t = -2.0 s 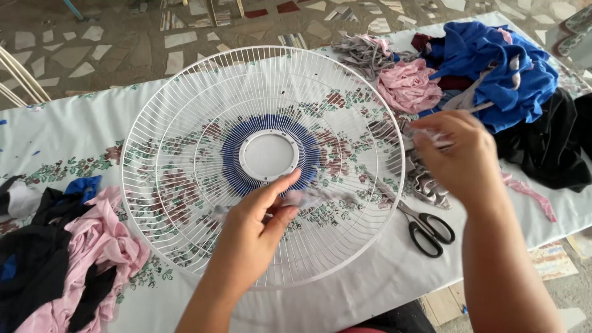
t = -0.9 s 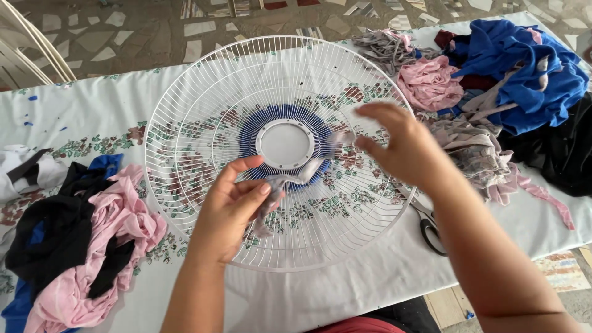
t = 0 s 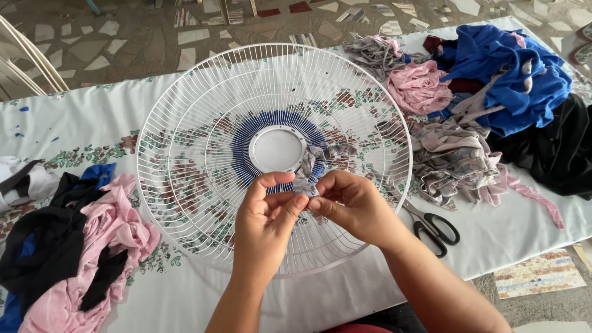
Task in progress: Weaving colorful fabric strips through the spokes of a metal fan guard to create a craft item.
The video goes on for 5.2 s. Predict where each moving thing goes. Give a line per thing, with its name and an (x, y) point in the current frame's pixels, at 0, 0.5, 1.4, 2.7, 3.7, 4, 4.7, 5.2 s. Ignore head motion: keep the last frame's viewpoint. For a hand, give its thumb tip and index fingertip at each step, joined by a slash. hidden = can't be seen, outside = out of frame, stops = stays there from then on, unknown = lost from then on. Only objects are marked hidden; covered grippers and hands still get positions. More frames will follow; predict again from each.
gray patterned fabric strip: (308, 165) (309, 164) (311, 163) (320, 175) (321, 187) (322, 183) (322, 198) (308, 211)
left hand: (305, 202)/(293, 179) (302, 204)/(283, 182) (321, 214)/(298, 192) (300, 220)/(282, 201) (285, 238)/(290, 245) (289, 216)/(294, 219) (299, 267)/(301, 271) (278, 200)/(289, 200)
right hand: (312, 206)/(316, 198) (322, 200)/(319, 194) (331, 196)/(328, 192) (364, 140)/(355, 124) (376, 91)/(387, 115) (333, 143)/(342, 145) (379, 75)/(390, 97) (276, 162)/(285, 198)

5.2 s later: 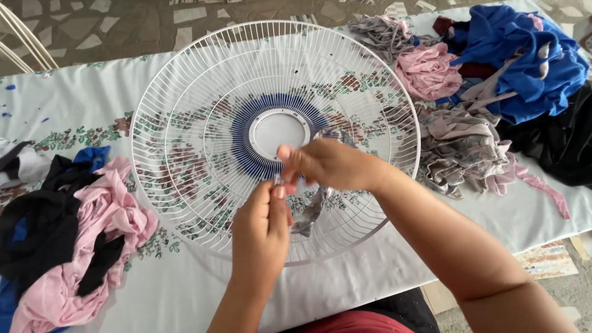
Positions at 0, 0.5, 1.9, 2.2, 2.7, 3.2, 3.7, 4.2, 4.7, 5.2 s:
gray patterned fabric strip: (314, 203) (315, 179) (339, 174) (336, 171) (342, 175) (338, 166) (327, 158) (330, 172) (319, 159) (332, 186)
left hand: (284, 192)/(295, 192) (289, 201)/(293, 205) (347, 280)/(342, 280) (303, 213)/(303, 212) (328, 240)/(331, 250) (314, 231)/(326, 235) (291, 215)/(301, 224) (358, 323)/(357, 323) (295, 220)/(303, 222) (368, 291)/(370, 292)
right hand: (282, 152)/(290, 190) (340, 159)/(359, 170) (358, 63)/(359, 86) (316, 121)/(316, 118) (378, 58)/(389, 93) (337, 75)/(342, 101) (409, 143)/(366, 122) (347, 62)/(341, 78) (315, 216)/(323, 225) (366, 30)/(367, 65)

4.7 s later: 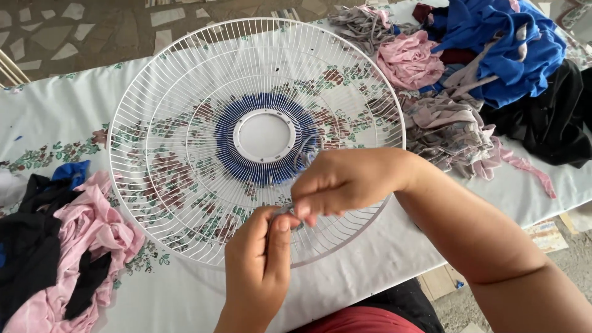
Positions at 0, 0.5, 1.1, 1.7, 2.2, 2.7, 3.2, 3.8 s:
gray patterned fabric strip: (307, 159) (323, 186) (317, 196) (326, 183) (307, 182) (320, 166) (323, 181) (324, 166)
left hand: (286, 223)/(295, 224) (363, 290)/(365, 291) (300, 224)/(311, 221) (347, 267)/(335, 276) (304, 221)/(320, 217) (305, 210)/(315, 205) (323, 251)/(330, 242) (258, 189)/(235, 147)
right hand: (306, 218)/(315, 226) (348, 26)/(351, 61) (276, 169)/(268, 161) (314, 34)/(319, 60) (302, 111)/(302, 118) (322, 44)/(317, 62) (339, 9)/(329, 36) (295, 54)/(288, 91)

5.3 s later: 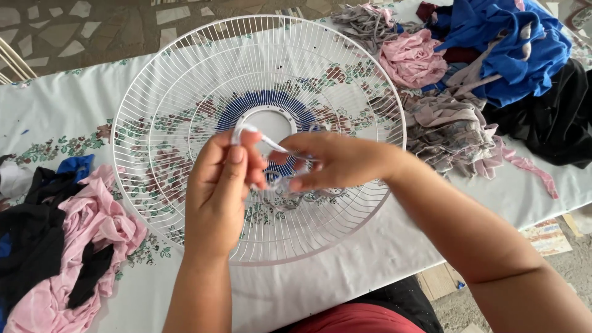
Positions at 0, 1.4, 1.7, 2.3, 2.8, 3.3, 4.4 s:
gray patterned fabric strip: (287, 185) (317, 175) (320, 170) (307, 173) (306, 169) (305, 168) (309, 175)
left hand: (237, 150)/(257, 134) (297, 141)/(314, 140) (301, 146)/(306, 139) (289, 237)/(287, 232) (301, 240)/(301, 237) (310, 238)/(310, 237) (313, 247)/(291, 243)
right hand: (287, 187)/(276, 166) (325, 115)/(320, 109) (332, 141)/(324, 134) (335, 233)/(319, 227) (343, 237)/(321, 231) (362, 260)/(353, 259) (338, 273)/(334, 267)

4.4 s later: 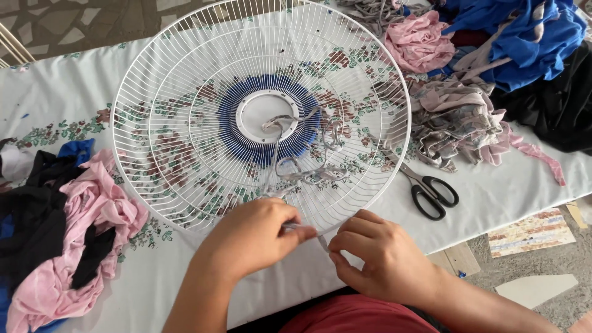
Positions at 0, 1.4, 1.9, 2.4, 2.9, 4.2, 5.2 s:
gray patterned fabric strip: (310, 159) (307, 172) (300, 149) (298, 138) (292, 127) (303, 131) (303, 142)
white wire fan guard: (265, 117) (273, 123) (269, 102) (271, 92) (262, 86) (263, 89) (249, 98)
left hand: (314, 233)/(291, 228) (323, 251)/(307, 249) (305, 209)/(301, 190) (314, 201)/(307, 198) (314, 193)/(310, 188) (326, 199)/(334, 184) (320, 171)/(317, 174)
right hand: (339, 258)/(334, 252) (330, 248)/(326, 246) (321, 206)/(315, 202) (318, 191)/(317, 185) (321, 194)/(328, 187) (335, 202)/(332, 203) (314, 220)/(312, 198)

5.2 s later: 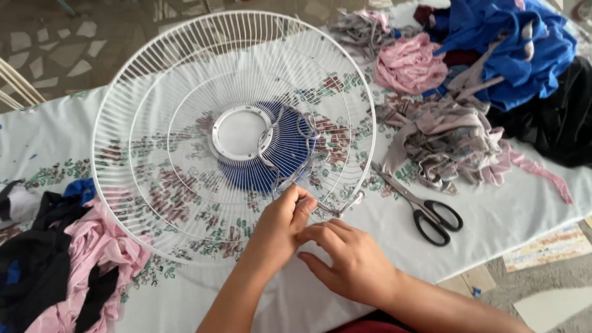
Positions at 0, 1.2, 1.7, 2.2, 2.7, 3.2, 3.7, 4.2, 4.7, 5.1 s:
gray patterned fabric strip: (294, 176) (242, 142) (221, 148) (274, 159) (274, 159) (284, 156) (289, 160) (290, 127) (269, 116) (279, 118)
white wire fan guard: (240, 134) (255, 167) (253, 137) (260, 119) (255, 118) (262, 116) (263, 119) (265, 111) stops
left hand: (312, 204)/(309, 207) (245, 173)/(256, 163) (234, 180)/(263, 166) (306, 266)/(323, 275) (317, 284)/(331, 279) (288, 243)/(299, 231) (288, 264)/(298, 259) (287, 152)/(292, 165) (256, 67)/(270, 79) (266, 78)/(261, 110)
right hand: (307, 257)/(303, 236) (379, 256)/(330, 219) (313, 244)/(296, 234) (312, 221)/(303, 210) (314, 237)/(318, 236) (320, 232)/(313, 251) (328, 249)/(319, 259) (305, 150)/(302, 170) (289, 182)/(296, 200) (301, 171)/(307, 176)

